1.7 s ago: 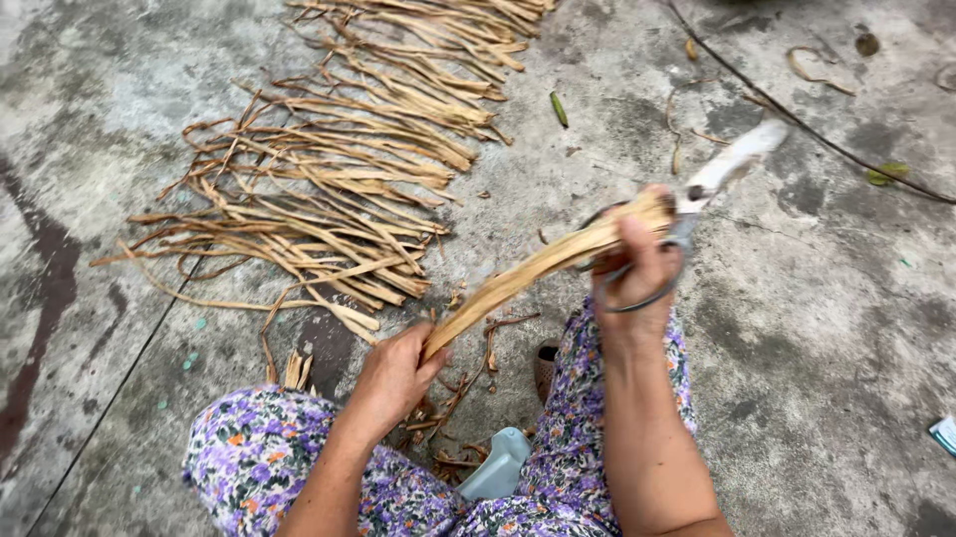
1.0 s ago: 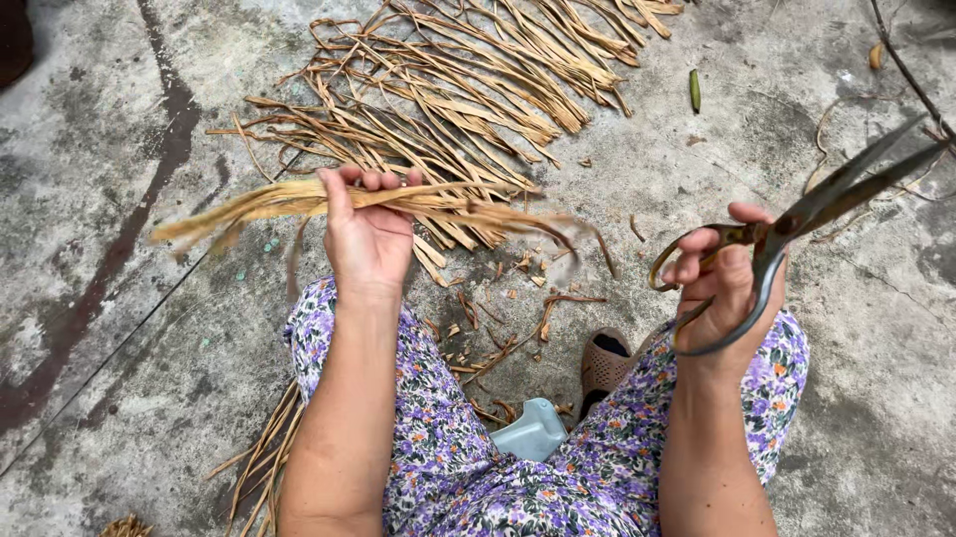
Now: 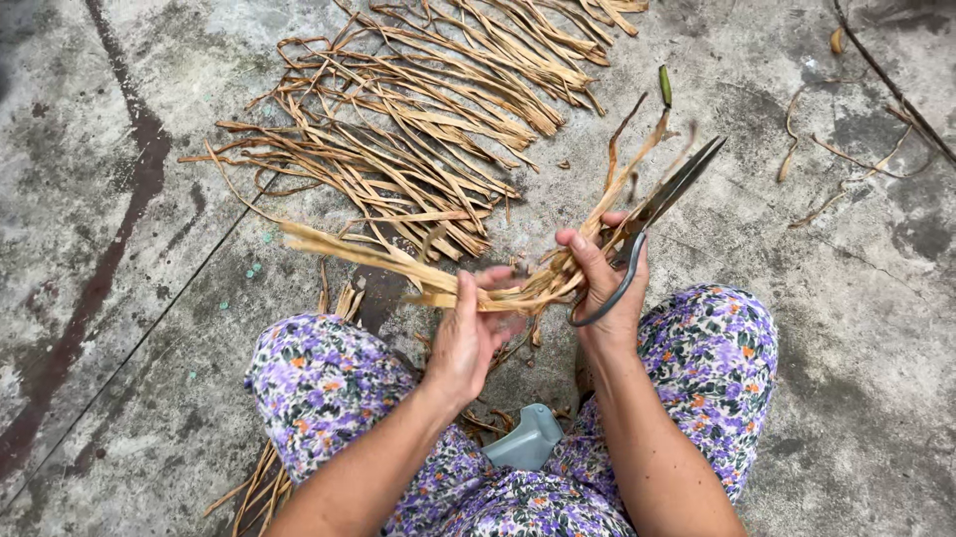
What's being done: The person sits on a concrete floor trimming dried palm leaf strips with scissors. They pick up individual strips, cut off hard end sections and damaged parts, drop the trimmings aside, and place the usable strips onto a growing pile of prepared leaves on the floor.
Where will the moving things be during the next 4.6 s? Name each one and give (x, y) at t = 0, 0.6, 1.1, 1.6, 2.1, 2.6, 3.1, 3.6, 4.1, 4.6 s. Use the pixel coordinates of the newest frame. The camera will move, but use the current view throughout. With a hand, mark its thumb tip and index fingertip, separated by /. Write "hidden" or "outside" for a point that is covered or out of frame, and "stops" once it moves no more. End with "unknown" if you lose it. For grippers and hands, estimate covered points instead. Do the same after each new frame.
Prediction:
large metal scissors: (635, 231) (530, 299) (544, 290) (542, 289) (553, 292) (571, 278) (560, 281) (558, 275) (720, 240) (778, 210)
bunch of dried leaf strips: (500, 295) (498, 275) (439, 252) (465, 274) (457, 272) (461, 273) (479, 300) (476, 267) (638, 256) (437, 186)
left hand: (461, 281)/(507, 283) (516, 285)/(534, 264) (438, 226)/(463, 225) (489, 263)/(500, 263) (484, 261)/(490, 246) (479, 274)/(486, 234) (488, 307)/(508, 287) (492, 271)/(512, 266) (590, 344)/(577, 299) (322, 316)/(354, 310)
right hand: (578, 238)/(608, 219) (489, 325)/(504, 279) (505, 317)/(520, 271) (511, 316)/(524, 269) (515, 316)/(536, 270) (533, 304)/(545, 273) (543, 314)/(530, 281) (503, 323)/(524, 268) (678, 236)/(702, 194) (786, 200)/(756, 197)

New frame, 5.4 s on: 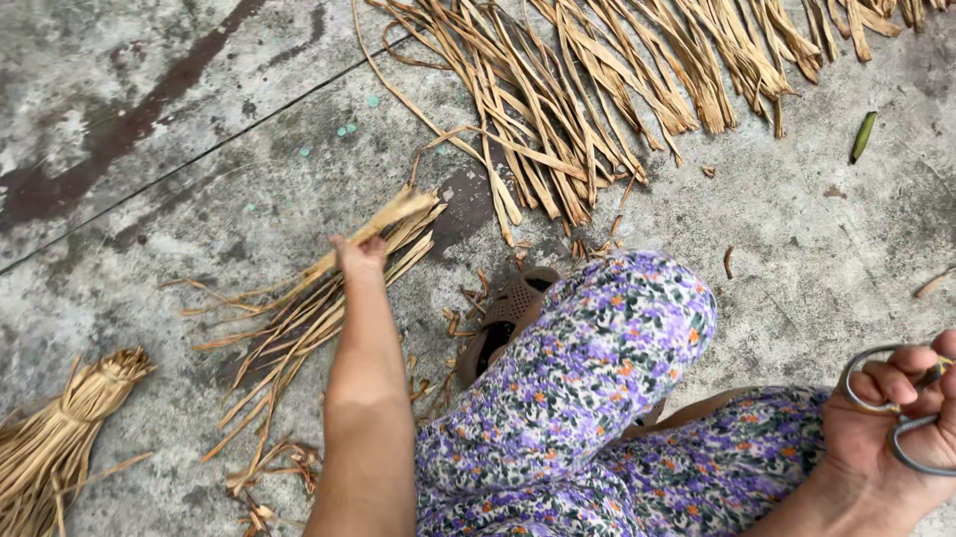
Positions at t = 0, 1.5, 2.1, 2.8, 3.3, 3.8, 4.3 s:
large metal scissors: (914, 406) (915, 345) (870, 313) outside (870, 257) (952, 310) outside
bunch of dried leaf strips: hidden (522, 101) outside (804, 290) (744, 289) (741, 314) (747, 327)
left hand: (309, 217)/(352, 212) (528, 107)/(530, 107) outside (811, 324)/(791, 318) (809, 246)/(799, 249) (840, 283)/(838, 282) (807, 332)/(805, 316)
right hand: outside/(949, 366) (895, 347)/(882, 325) (844, 300)/(847, 276) (881, 267)/(938, 232) (781, 283)/(831, 241) (853, 308)/(912, 262) (894, 307)/outside

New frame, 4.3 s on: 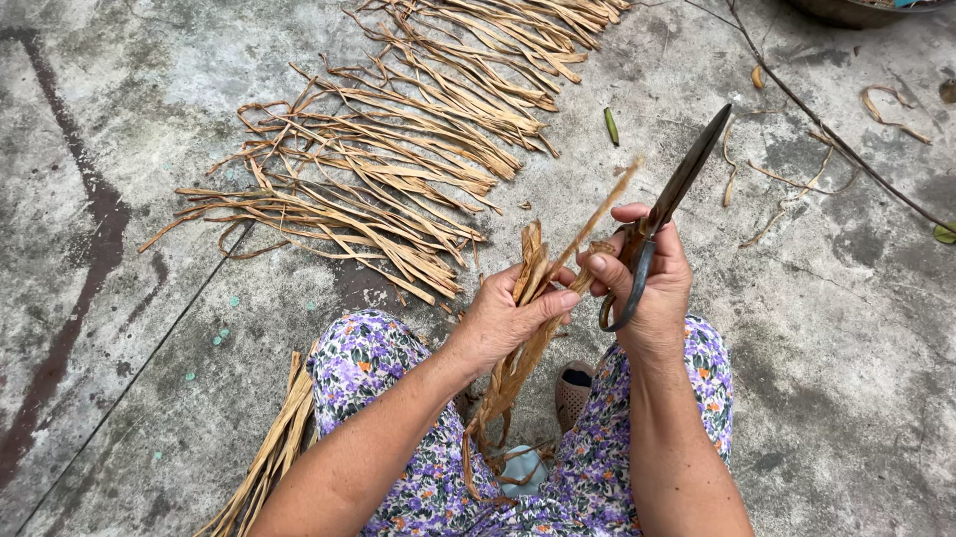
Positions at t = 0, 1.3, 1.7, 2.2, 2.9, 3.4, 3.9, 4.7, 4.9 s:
large metal scissors: (647, 227) (550, 276) (569, 272) (599, 255) (684, 238) (678, 243) (651, 251) (583, 276) (582, 276)
bunch of dried leaf strips: (530, 321) (504, 304) (502, 305) (516, 297) (550, 308) (543, 309) (510, 295) (491, 274) (490, 275)
left hand: (568, 300)/(569, 288) (522, 256)/(521, 252) (527, 258)/(526, 256) (544, 264)/(547, 254) (564, 294)/(582, 312) (562, 304)/(566, 313) (513, 251)/(530, 267) (511, 259)/(509, 244) (512, 260)/(511, 244)
right hand: (589, 255)/(620, 213) (513, 304)/(535, 260) (529, 293)/(547, 265) (551, 274)/(570, 244) (623, 253)/(649, 222) (620, 263)/(646, 227) (593, 275)/(616, 239) (553, 318)/(560, 268) (559, 311)/(564, 277)

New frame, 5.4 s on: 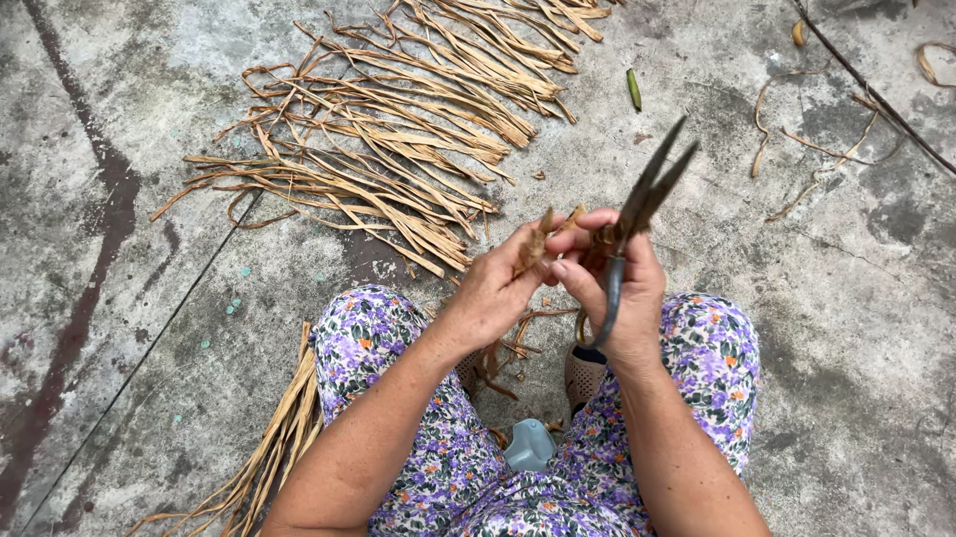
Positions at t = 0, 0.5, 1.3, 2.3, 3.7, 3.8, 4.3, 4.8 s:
large metal scissors: (620, 239) (647, 216) (645, 223) (551, 256) (558, 259) (558, 260) (603, 239) (584, 255)
bunch of dried leaf strips: (530, 268) (543, 285) (530, 284) (503, 268) (508, 268) (508, 269) (527, 272) (542, 269)
left hand: (557, 259)/(559, 218) (550, 255)/(574, 223) (558, 261)/(547, 260) (520, 226)/(516, 216) (526, 228)/(523, 221) (527, 228)/(522, 223) (545, 244)/(552, 239) (561, 265)/(552, 248)
right hand: (557, 264)/(582, 223) (592, 249)/(607, 211) (588, 240)/(615, 200) (510, 293)/(542, 229) (524, 294)/(540, 250) (525, 290)/(539, 251) (550, 263)/(573, 228) (541, 274)/(579, 227)

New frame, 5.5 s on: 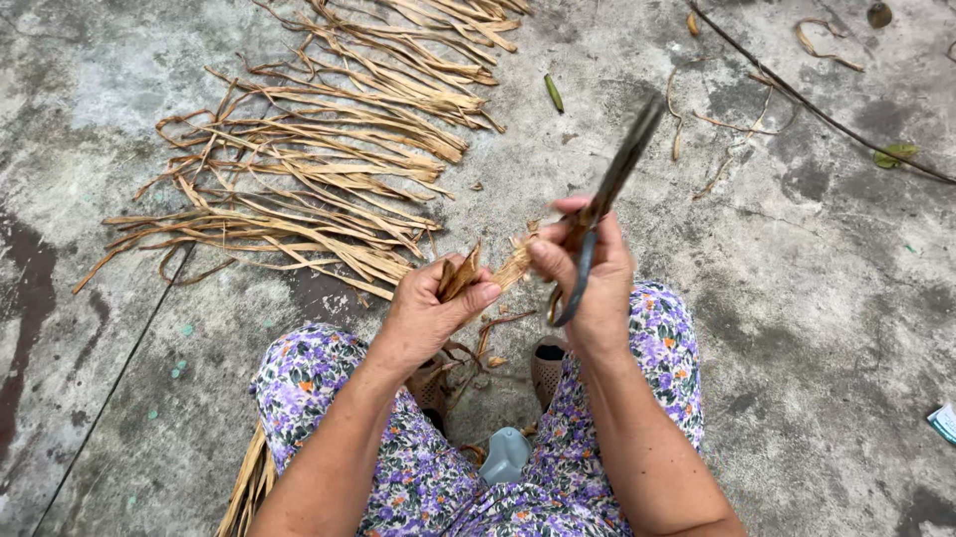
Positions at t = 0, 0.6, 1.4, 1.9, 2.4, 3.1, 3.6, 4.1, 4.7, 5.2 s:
large metal scissors: (592, 221) (533, 270) (541, 238) (490, 254) (673, 185) (654, 211) (494, 300) (505, 284) (498, 294) (512, 283)
bunch of dried leaf strips: (471, 291) (421, 286) (392, 268) (453, 221) (614, 225) (288, 213) (311, 212) (327, 223) (306, 223) (319, 224)
left hand: (494, 291)/(487, 287) (440, 245)/(448, 246) (389, 211)/(414, 213) (430, 222)/(419, 161) (568, 374)/(569, 365) (213, 200)/(233, 191) (191, 218)/(204, 206) (216, 220)/(228, 208) (201, 222)/(211, 215) (216, 220)/(231, 210)
right hand: (532, 247)/(556, 210) (499, 303)/(505, 238) (495, 283)/(510, 230) (458, 280)/(472, 246) (620, 199)/(632, 186) (626, 226)/(617, 197) (471, 317)/(467, 291) (479, 296)/(475, 282) (490, 297)/(469, 293) (498, 291)/(484, 289)

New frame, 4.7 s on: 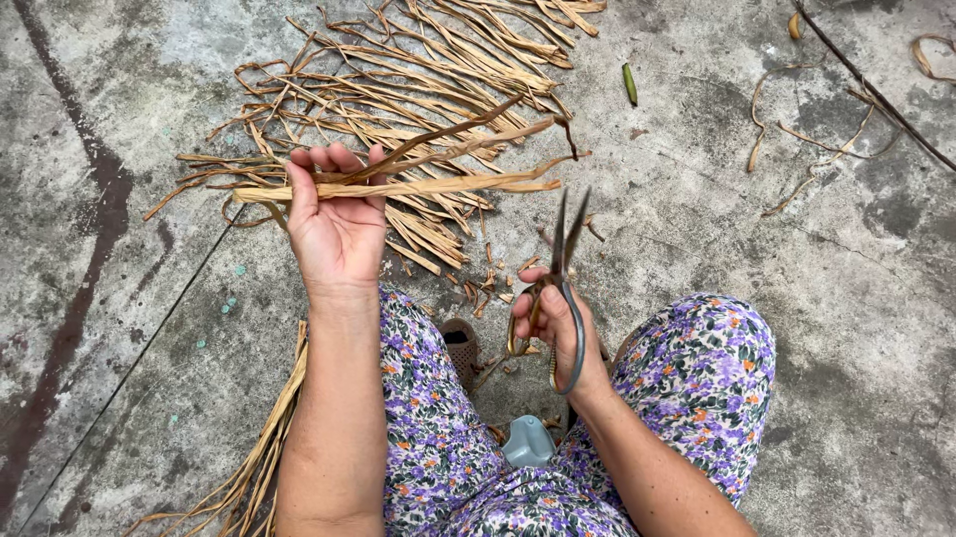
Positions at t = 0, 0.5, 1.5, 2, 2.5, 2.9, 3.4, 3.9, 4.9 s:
large metal scissors: (557, 283) (573, 275) (566, 281) (570, 283) (561, 291) (558, 283) (599, 272) (659, 269) (736, 238)
bunch of dried leaf strips: (381, 182) (393, 185) (386, 192) (399, 196) (394, 193) (422, 202) (436, 204) (551, 268) (218, 225)
left hand: (284, 166)/(296, 160) (298, 166)/(314, 158) (305, 164)/(327, 156) (333, 166)/(356, 159) (322, 165)/(346, 155) (380, 165)/(410, 165) (397, 170)/(426, 168) (505, 231)/(523, 236) (96, 214)/(113, 191)
right hand: (551, 285)/(525, 277) (559, 280)/(541, 275) (552, 294)/(533, 281) (546, 294)/(538, 285) (533, 305)/(532, 289) (532, 295)/(533, 280) (555, 284)/(565, 259) (590, 265)/(629, 241) (707, 232)/(708, 220)

